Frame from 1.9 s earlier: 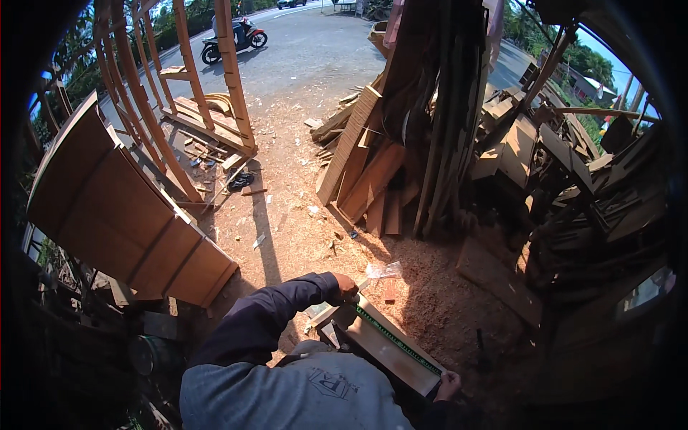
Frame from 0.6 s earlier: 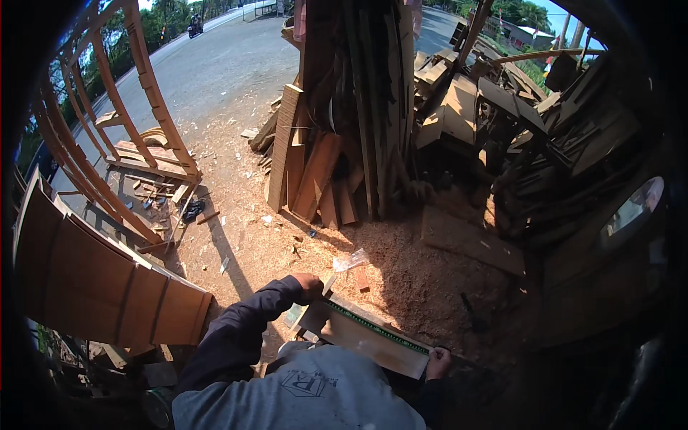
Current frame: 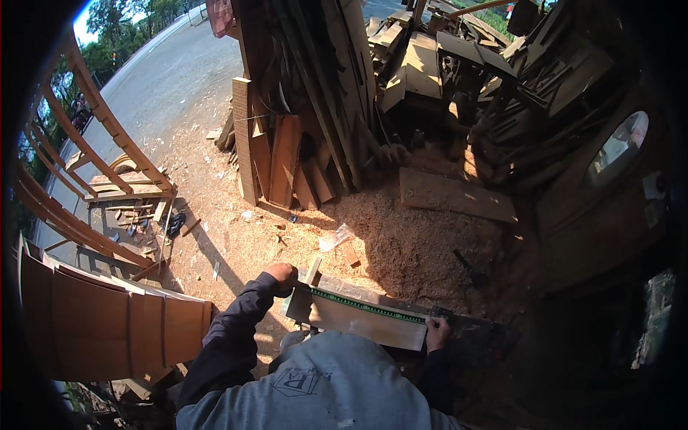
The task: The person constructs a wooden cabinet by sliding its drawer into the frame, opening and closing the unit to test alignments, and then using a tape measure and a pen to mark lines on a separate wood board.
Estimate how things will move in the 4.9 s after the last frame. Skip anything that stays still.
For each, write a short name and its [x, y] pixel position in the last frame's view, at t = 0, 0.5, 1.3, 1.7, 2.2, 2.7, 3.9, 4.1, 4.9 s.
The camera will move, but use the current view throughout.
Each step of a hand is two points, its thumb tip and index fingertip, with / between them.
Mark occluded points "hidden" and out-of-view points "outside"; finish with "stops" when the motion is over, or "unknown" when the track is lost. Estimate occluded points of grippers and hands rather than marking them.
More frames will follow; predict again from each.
tape measure with green blade and dark case: [353, 304] [347, 300] [349, 298] [348, 301] [348, 302] [338, 300] stops
black pen: hidden hidden hidden hidden [436, 342] [396, 299] stops
right hand: [429, 320]/[431, 323] [434, 315]/[435, 316] [436, 315]/[439, 315] outside/[550, 384] [417, 343]/[419, 327] [374, 303]/[374, 301] stops

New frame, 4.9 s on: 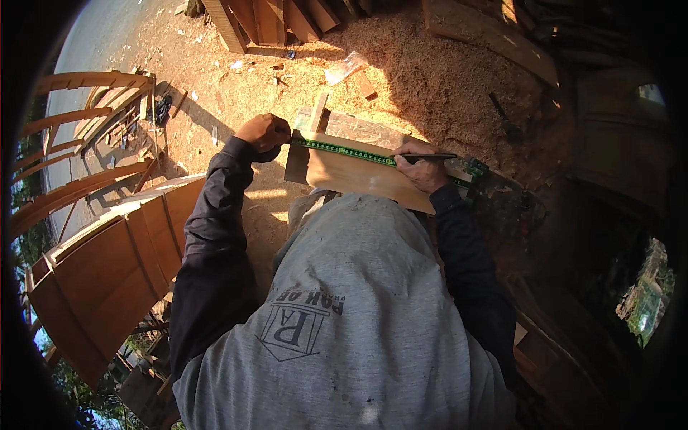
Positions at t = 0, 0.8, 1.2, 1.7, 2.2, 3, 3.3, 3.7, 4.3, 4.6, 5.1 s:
tape measure with green blade and dark case: [349, 154] [350, 154] [350, 154] [349, 156] [348, 156] [348, 157] [349, 157] [348, 157] [378, 198] [385, 213] [384, 199]
black pen: [425, 157] [425, 158] [423, 159] [422, 161] [422, 162] [422, 162] [423, 162] [437, 163] [500, 169] [454, 141] [432, 149]
left hand: [286, 140]/[283, 139] [287, 140]/[285, 138] [286, 141]/[285, 138] [286, 142]/[285, 140] [285, 144]/[284, 141] [285, 145]/[283, 143] [285, 145]/[283, 143] [285, 146]/[282, 144] [318, 223]/[317, 230] [373, 234]/[377, 243] [380, 204]/[388, 214]
right hand: [398, 159]/[398, 154] [397, 160]/[398, 157] [397, 161]/[398, 157] [396, 162]/[396, 158] [397, 162]/[396, 159] [396, 162]/[396, 158] [396, 162]/[397, 158] [406, 157]/[402, 152] [474, 147]/[481, 142] [417, 136]/[421, 131] [395, 148]/[394, 143]

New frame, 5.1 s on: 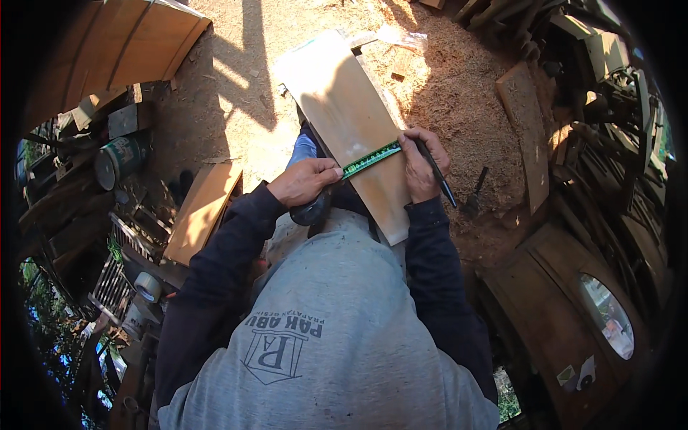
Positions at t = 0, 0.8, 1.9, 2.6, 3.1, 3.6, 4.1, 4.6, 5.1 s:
black pen: [435, 171] [437, 168] [444, 132] [442, 125] [446, 120] [452, 131] [448, 137] stops

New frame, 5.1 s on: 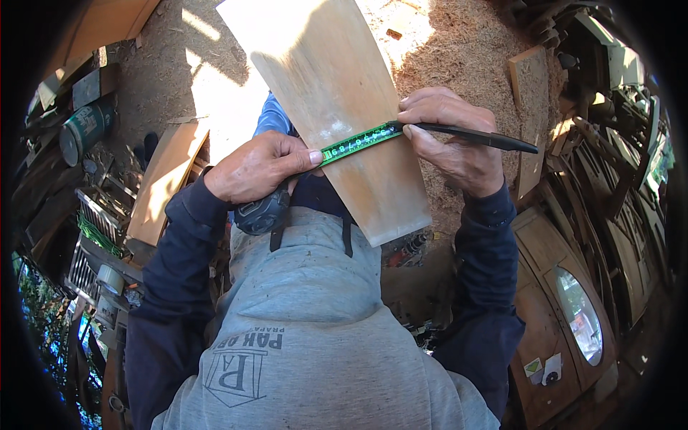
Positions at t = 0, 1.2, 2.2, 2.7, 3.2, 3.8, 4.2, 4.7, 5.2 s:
black pen: [467, 133] [480, 139] [476, 151] [468, 150] [475, 129] [459, 136] [438, 135] [440, 129] [459, 126]
right hand: [413, 129]/[410, 116] [428, 121]/[422, 112] [440, 110]/[434, 89] [425, 127]/[414, 111] [423, 117]/[421, 121] [405, 132]/[400, 121] [384, 138]/[383, 129] [383, 136]/[383, 125] [409, 124]/[404, 115]

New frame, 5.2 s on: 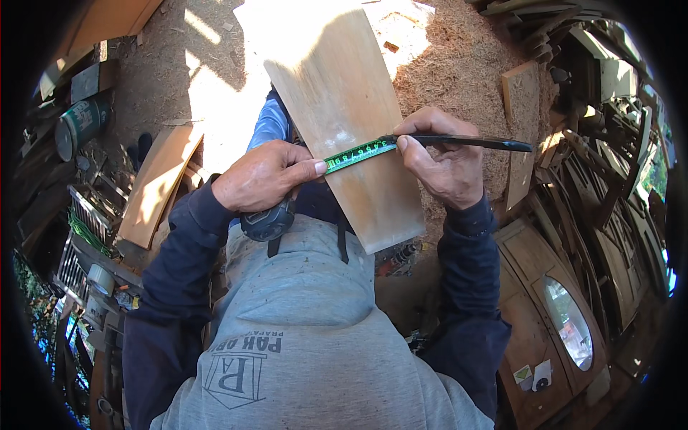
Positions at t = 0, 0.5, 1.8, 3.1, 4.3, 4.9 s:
black pen: [456, 141] [451, 173] [436, 161] hidden hidden hidden
right hand: [409, 138]/[405, 129] [416, 131]/[417, 116] [406, 127]/[410, 115] unknown

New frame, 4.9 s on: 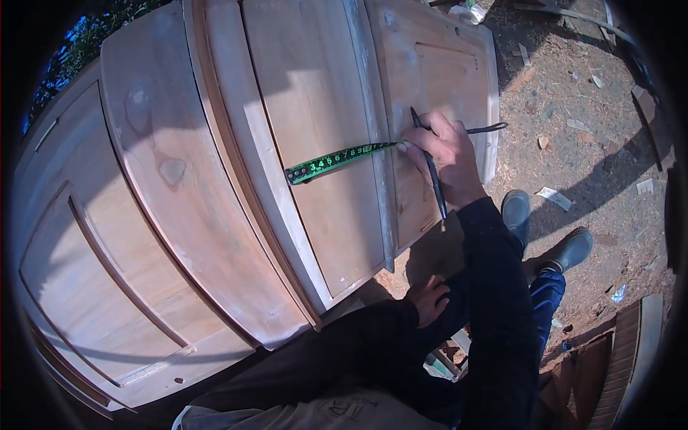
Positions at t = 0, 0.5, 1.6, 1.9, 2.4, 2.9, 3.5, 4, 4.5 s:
tape measure with green blade and dark case: [360, 150] [353, 147] [357, 152] [354, 149] [532, 222] [350, 377] [312, 393] [331, 406] [346, 392]
black pen: [429, 163] [422, 164] [425, 167] [417, 169] [527, 278] [381, 411] hidden hidden [314, 365]
left hand: [447, 301]/[447, 289] [446, 303]/[447, 291] [450, 307]/[451, 296] [451, 309]/[452, 300] [466, 321]/[466, 309] [377, 372]/[394, 359] [324, 399]/[330, 390] [330, 411]/[330, 405] [345, 392]/[343, 388]
right hand: [403, 147]/[406, 139] [405, 145]/[405, 136] [405, 151]/[406, 139] [396, 149]/[401, 140] [514, 238]/[498, 236] [362, 397]/[373, 398] [319, 399]/[319, 397] [333, 406]/[334, 405] [325, 373]/[327, 371]

